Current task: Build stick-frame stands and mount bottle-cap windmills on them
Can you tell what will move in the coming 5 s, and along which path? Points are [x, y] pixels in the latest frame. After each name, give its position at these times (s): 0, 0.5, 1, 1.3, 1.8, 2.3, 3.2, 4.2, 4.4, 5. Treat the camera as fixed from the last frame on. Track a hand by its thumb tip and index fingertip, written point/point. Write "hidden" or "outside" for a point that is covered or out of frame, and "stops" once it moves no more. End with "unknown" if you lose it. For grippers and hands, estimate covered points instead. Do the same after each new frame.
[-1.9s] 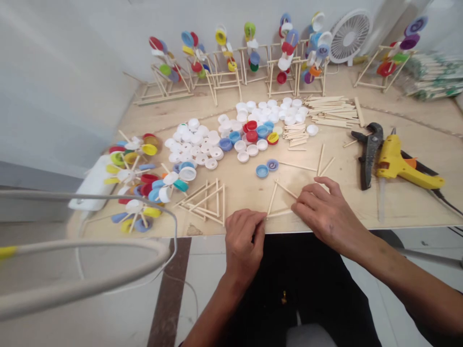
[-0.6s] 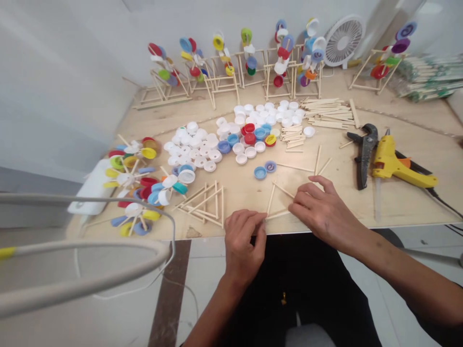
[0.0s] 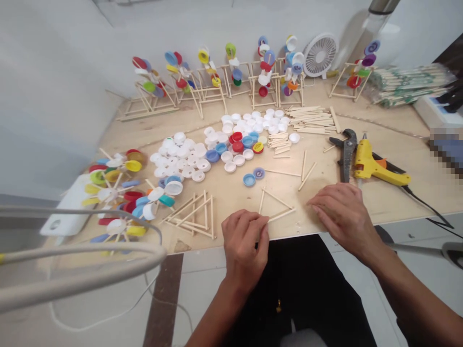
left hand: [262, 227]/[269, 224] [263, 218]/[269, 214] [261, 222]/[266, 218] [262, 221]/[267, 218] [261, 221]/[267, 219] [260, 223]/[266, 218] [256, 241]/[266, 231] [257, 243]/[264, 230] stops
right hand: [316, 207]/[311, 207] [306, 214]/[301, 215] [301, 211]/[299, 213] [300, 209]/[298, 213] [298, 208]/[297, 212] [301, 210]/[297, 209] [303, 222]/[293, 214] stops

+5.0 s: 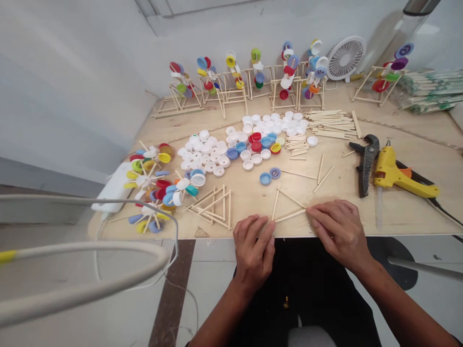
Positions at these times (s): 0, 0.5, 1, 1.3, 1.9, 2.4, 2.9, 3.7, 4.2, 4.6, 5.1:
wooden stick triangle: [285, 207] [286, 207] [288, 208] [280, 212] [274, 212] [261, 210] [227, 206] stops
left hand: [267, 238]/[275, 225] [265, 216]/[277, 213] [276, 222]/[274, 227] [273, 230]/[269, 235] [263, 200]/[260, 203] [251, 197]/[249, 203] [214, 200]/[214, 204] [233, 238]/[223, 216] [232, 228]/[224, 208] [230, 230]/[228, 211] [270, 203]/[276, 184]
right hand: [317, 221]/[308, 213] [328, 217]/[322, 210] [328, 218]/[322, 210] [327, 218]/[322, 210] [325, 216]/[320, 208] [325, 217]/[319, 209] [324, 216]/[318, 208] [323, 217]/[318, 208] [322, 216]/[318, 209] [326, 212]/[320, 201] [319, 187]/[316, 177]

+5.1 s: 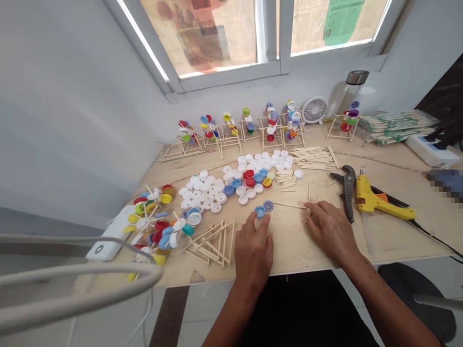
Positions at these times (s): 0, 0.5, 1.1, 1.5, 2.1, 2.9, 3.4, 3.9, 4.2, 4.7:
wooden stick: [290, 205] [287, 202] [288, 203] [299, 212] [294, 210] [288, 208] [286, 210] [287, 227] [290, 239] [287, 235]
wooden stick: [309, 195] [309, 195] [309, 195] [309, 195] [301, 202] [290, 210] [286, 220] [282, 231] [284, 235] [285, 235]
left hand: [265, 235]/[269, 216] [269, 217]/[268, 207] [284, 224]/[287, 212] [291, 214]/[294, 213] [299, 220]/[297, 216] [290, 228]/[289, 227] [280, 229]/[279, 230] [275, 241]/[275, 247] [276, 246]/[283, 245] [282, 254]/[286, 249]
right hand: [308, 215]/[305, 206] [302, 212]/[301, 212] [303, 209]/[302, 208] [306, 217]/[301, 214] [310, 233]/[305, 226] [312, 228]/[307, 222] [294, 214]/[295, 216] [300, 238]/[302, 244] [299, 243]/[298, 247] [296, 248]/[293, 251]

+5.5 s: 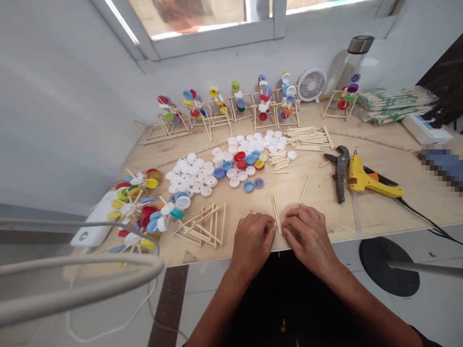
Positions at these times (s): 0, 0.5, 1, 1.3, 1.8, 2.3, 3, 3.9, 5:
wooden stick: [276, 215] [275, 216] [275, 215] [275, 215] [273, 209] [272, 208] stops
yellow hot glue gun: [363, 178] [363, 178] [363, 178] [363, 178] [363, 178] [363, 178] [363, 178] [364, 178] [340, 195]
left hand: [272, 229]/[275, 227] [268, 221]/[278, 212] stops
right hand: [286, 228]/[283, 229] [286, 234]/[282, 228] [285, 231]/[282, 229] [286, 228]/[283, 226] [282, 218]/[283, 221] [290, 214]/[290, 219] [292, 213]/[291, 219] [372, 192]/[370, 179] [330, 204]/[328, 201]

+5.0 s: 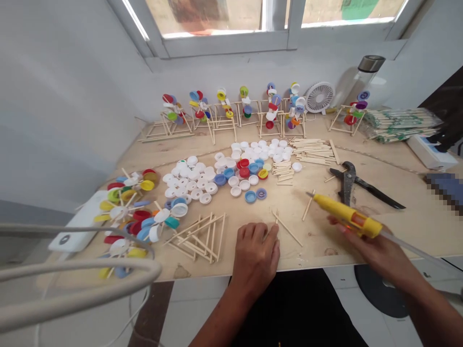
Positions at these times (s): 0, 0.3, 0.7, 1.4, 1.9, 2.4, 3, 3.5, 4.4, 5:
yellow hot glue gun: [351, 218] [316, 229] [311, 228] [310, 226] [311, 226] [338, 220] [401, 230] [376, 201] [361, 196] [363, 198]
right hand: [339, 226]/[336, 222] [309, 236]/[310, 240] [304, 234]/[309, 239] [303, 232]/[308, 237] [304, 234]/[308, 238] [318, 228]/[312, 221] [367, 227]/[367, 210] [377, 204]/[373, 195] [375, 207]/[369, 189] [288, 232]/[291, 236]

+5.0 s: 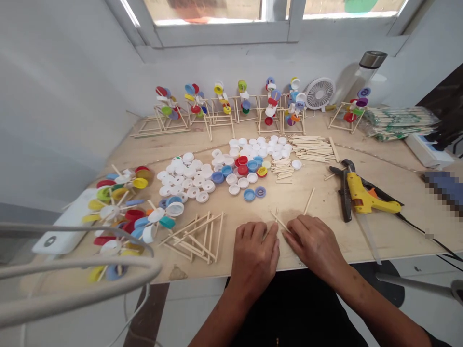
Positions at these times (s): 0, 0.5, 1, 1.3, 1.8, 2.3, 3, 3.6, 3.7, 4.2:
wooden stick: [284, 226] [288, 221] [288, 222] [289, 222] [287, 220] [288, 219] [288, 220] [294, 226] stops
wooden stick: [276, 220] [276, 220] [276, 220] [277, 221] [278, 221] [279, 221] [279, 223] [278, 233] stops
left hand: [275, 241]/[279, 227] [275, 239]/[278, 226] [275, 239]/[278, 226] [275, 240]/[279, 226] [274, 239]/[279, 226] [274, 239]/[280, 226] [275, 240]/[280, 227] [265, 254]/[272, 245] [266, 254]/[273, 247] [270, 254]/[275, 248]
right hand: [288, 231]/[291, 235] [294, 225]/[296, 232] [292, 223]/[295, 230] [292, 223]/[295, 230] [292, 224]/[287, 220] [293, 224]/[285, 220] [293, 224]/[288, 223] [321, 236]/[313, 230] [322, 238]/[314, 233] [322, 229]/[315, 226]

